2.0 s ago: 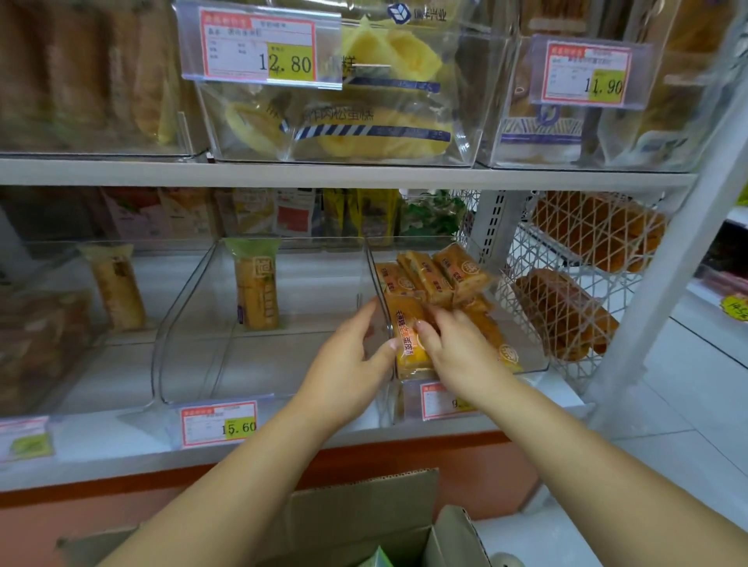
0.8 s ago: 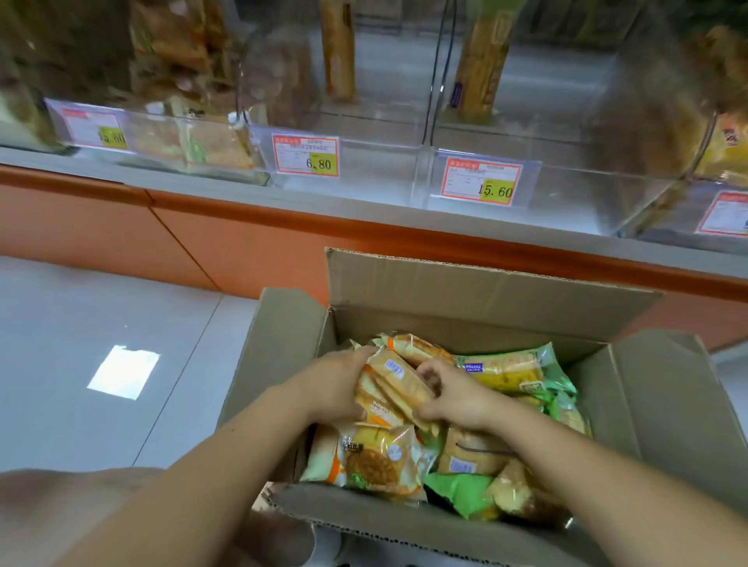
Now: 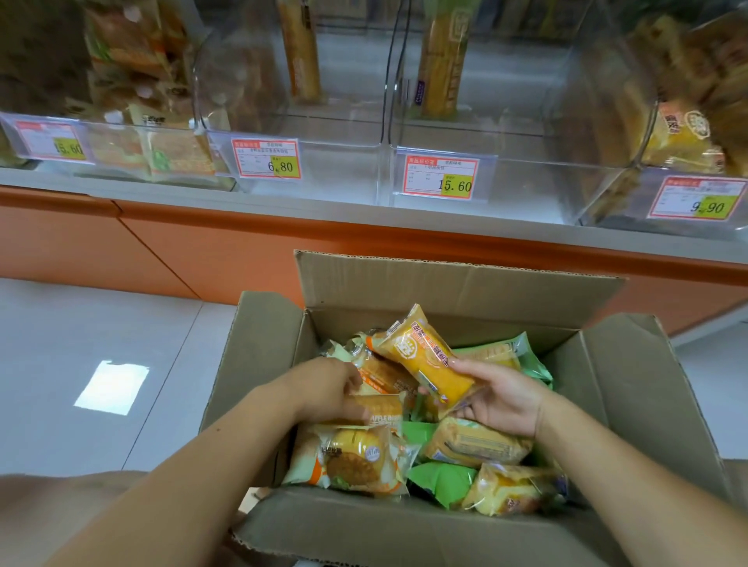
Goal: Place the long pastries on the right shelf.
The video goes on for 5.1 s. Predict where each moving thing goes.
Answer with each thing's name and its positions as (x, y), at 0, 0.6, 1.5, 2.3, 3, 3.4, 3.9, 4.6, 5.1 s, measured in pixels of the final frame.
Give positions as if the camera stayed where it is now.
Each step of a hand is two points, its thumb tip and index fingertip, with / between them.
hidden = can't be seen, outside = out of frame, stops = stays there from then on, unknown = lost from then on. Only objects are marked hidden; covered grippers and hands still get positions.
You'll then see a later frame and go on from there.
yellow wrapped long pastry: (425, 358) (358, 348) (324, 367) (363, 350) (389, 368) (418, 384) (486, 370) (660, 197) (645, 172)
yellow wrapped long pastry: (512, 490) (512, 490) (512, 490) (512, 490) (512, 490) (515, 484) (550, 369) outside (720, 121)
green packaged pastry: hidden (452, 400) hidden hidden (478, 403) stops
waffle sandwich in clear and orange wrapper: (400, 347) (400, 347) (390, 347) (414, 371) stops
left hand: (375, 404)/(365, 378) (370, 324)/(372, 335) (333, 342)/(334, 357) (388, 349)/(385, 344) (418, 386)/(401, 354) (450, 399)/(434, 368) (539, 395)/(500, 355) (741, 203)/(651, 158) (700, 178)/(644, 132)
right hand: (447, 367)/(420, 367) (474, 413)/(472, 390) (390, 356)/(398, 331) (436, 391)/(417, 359) (534, 456)/(520, 437) (534, 490)/(525, 454) (547, 333)/(553, 310) outside (732, 106)/(726, 87)

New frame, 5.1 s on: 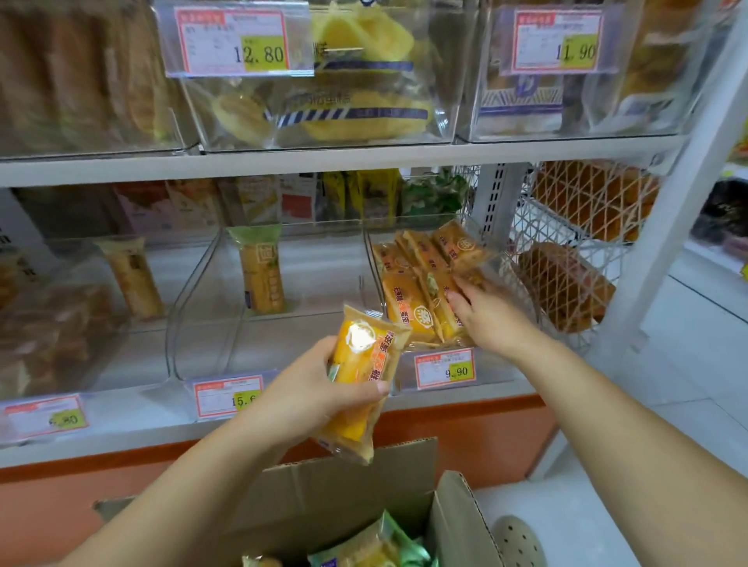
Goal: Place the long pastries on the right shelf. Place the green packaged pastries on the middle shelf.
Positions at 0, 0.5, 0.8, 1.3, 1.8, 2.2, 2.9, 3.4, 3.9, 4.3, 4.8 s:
yellow wrapped long pastry: (361, 380) (435, 358) (518, 300) (494, 289) (488, 298) stops
left hand: (393, 382)/(368, 339) (473, 370)/(468, 343) (439, 246)/(436, 240) (459, 322)/(465, 295) (453, 321)/(456, 285) (457, 320)/(453, 276) (444, 269)/(440, 253) (298, 444)/(318, 426) outside outside outside
right hand: (448, 293)/(448, 275) (467, 320)/(454, 276) (542, 291)/(566, 271) (496, 289)/(522, 288) (492, 322)/(502, 287) (476, 304)/(472, 269) (442, 274)/(455, 242) (363, 422)/(347, 421) outside outside outside

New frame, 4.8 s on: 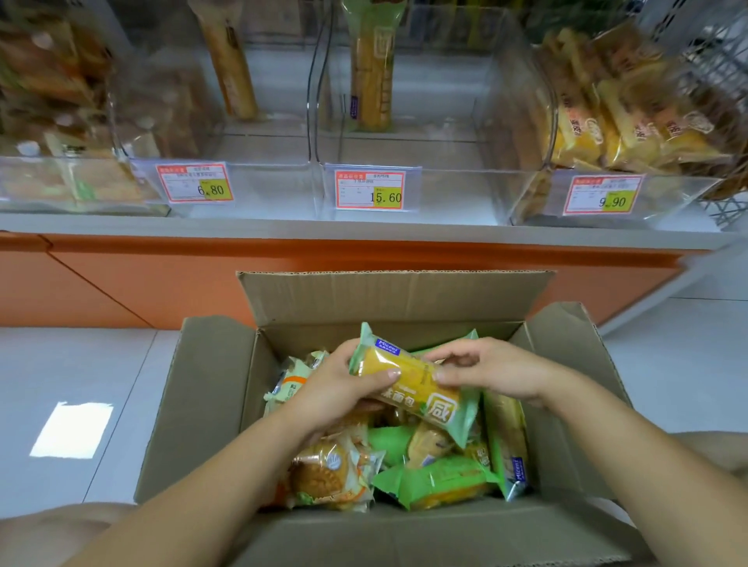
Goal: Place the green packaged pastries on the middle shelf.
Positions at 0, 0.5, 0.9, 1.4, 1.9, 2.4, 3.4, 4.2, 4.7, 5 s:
green packaged pastry: (413, 383) (345, 361) (334, 349) (354, 319) (318, 226) (243, 31) (292, 15) (462, 45) (459, 63) (466, 49)
green packaged pastry: (450, 348) (437, 357) (442, 327) (414, 347) (424, 247) (433, 53) (416, 65) (402, 49) (402, 49) (399, 55)
left hand: (398, 375)/(384, 349) (337, 353)/(319, 343) (315, 336)/(310, 328) (334, 329)/(343, 326) (310, 260)/(316, 252) (258, 79)/(275, 112) (298, 58)/(295, 82) (330, 94)/(305, 68) stops
right hand: (434, 377)/(423, 363) (444, 364)/(459, 336) (450, 318)/(459, 300) (438, 310)/(425, 312) (458, 152)/(452, 164) outside/(444, 4) (409, 73)/(453, 62) (455, 63)/(488, 41) (455, 80)/(495, 50) (411, 96)/(456, 55)

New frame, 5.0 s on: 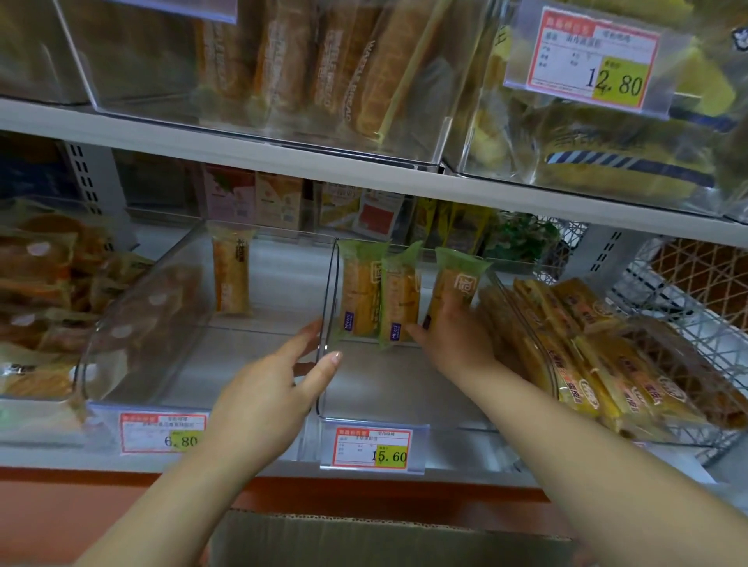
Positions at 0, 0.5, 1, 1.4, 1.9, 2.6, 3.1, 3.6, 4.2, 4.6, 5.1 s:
green packaged pastry: (400, 295) (409, 289) (413, 283) stops
left hand: (338, 348)/(319, 311) (335, 347)/(324, 308) (338, 350)/(325, 310) (380, 465)/(386, 412) outside outside outside outside outside outside outside/(338, 444)
right hand: (407, 321)/(445, 290) (397, 297)/(411, 326) (399, 329)/(438, 291) (492, 424)/(495, 379) outside outside outside outside outside outside/(515, 553) outside/(459, 558)

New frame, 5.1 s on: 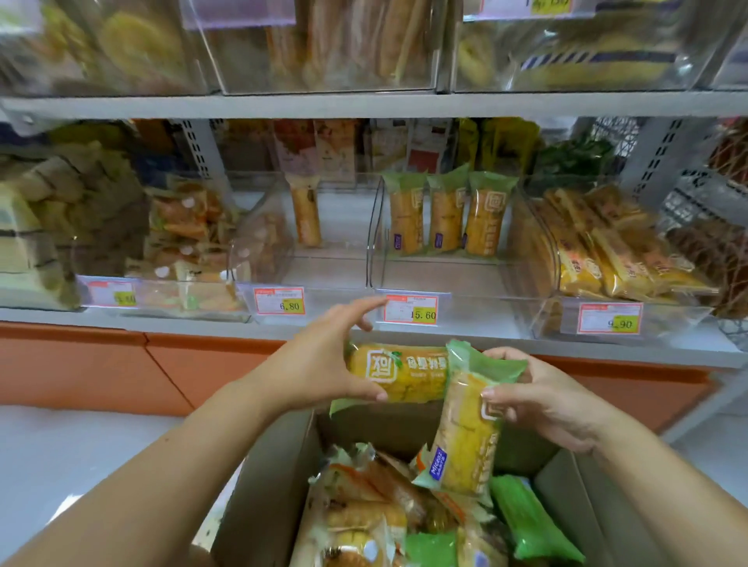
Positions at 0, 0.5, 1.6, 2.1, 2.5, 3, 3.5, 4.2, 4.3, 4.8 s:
green packaged pastry: (400, 374) (352, 271) (375, 277) (466, 229) (450, 239) stops
green packaged pastry: (470, 423) (474, 205) (409, 237) stops
green packaged pastry: (532, 520) (532, 520) (532, 520) (532, 520) (532, 520) (532, 520) (523, 510) (470, 443) (456, 438) (409, 457)
left hand: (387, 387)/(382, 291) (324, 252)/(323, 235) (360, 248)/(347, 226) (382, 272)/(366, 234) (381, 270)/(372, 232) (402, 312)/(406, 284) (417, 542)/(431, 506) (476, 506)/(464, 441) (465, 496)/(448, 449) (411, 509)/(402, 462)
right hand: (480, 405)/(470, 368) (500, 185)/(505, 165) (406, 233)/(406, 222) (445, 242)/(464, 222) (438, 250)/(452, 237) (472, 266)/(471, 248) (539, 562)/(501, 488) (478, 425)/(467, 434) (484, 392)/(464, 434) outside

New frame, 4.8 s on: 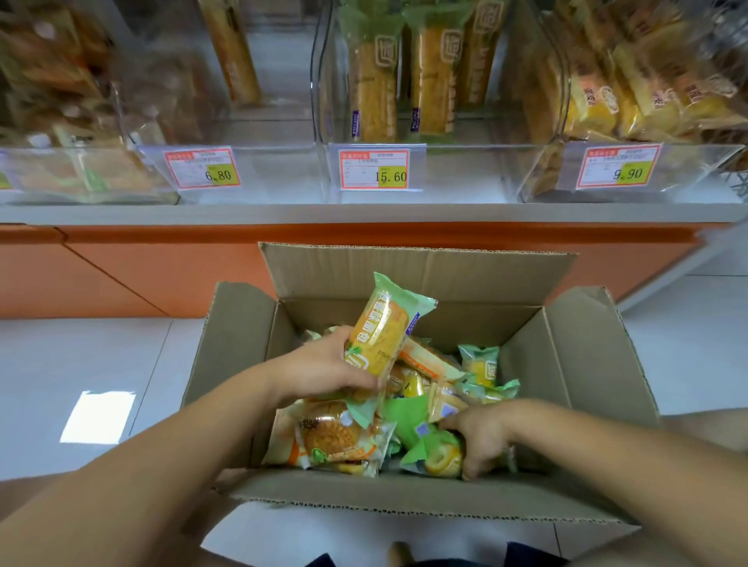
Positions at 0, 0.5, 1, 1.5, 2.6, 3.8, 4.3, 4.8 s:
green packaged pastry: (380, 337) (363, 337) (384, 353) (380, 296) (341, 101) (348, 46) (364, 84) (359, 61)
green packaged pastry: (437, 454) (480, 355) (468, 320) (462, 303) outside outside stops
left hand: (384, 384)/(374, 342) (365, 380)/(352, 334) (367, 394)/(375, 333) (370, 303)/(314, 251) (348, 133)/(317, 86) (361, 87)/(336, 34) (341, 103)/(316, 45) (333, 105)/(322, 48)
right hand: (462, 474)/(437, 423) (477, 351)/(448, 345) (459, 327)/(435, 301) (459, 310)/(426, 296) outside (395, 37)/(405, 26) (365, 139)/(373, 121) (352, 99)/(372, 67)

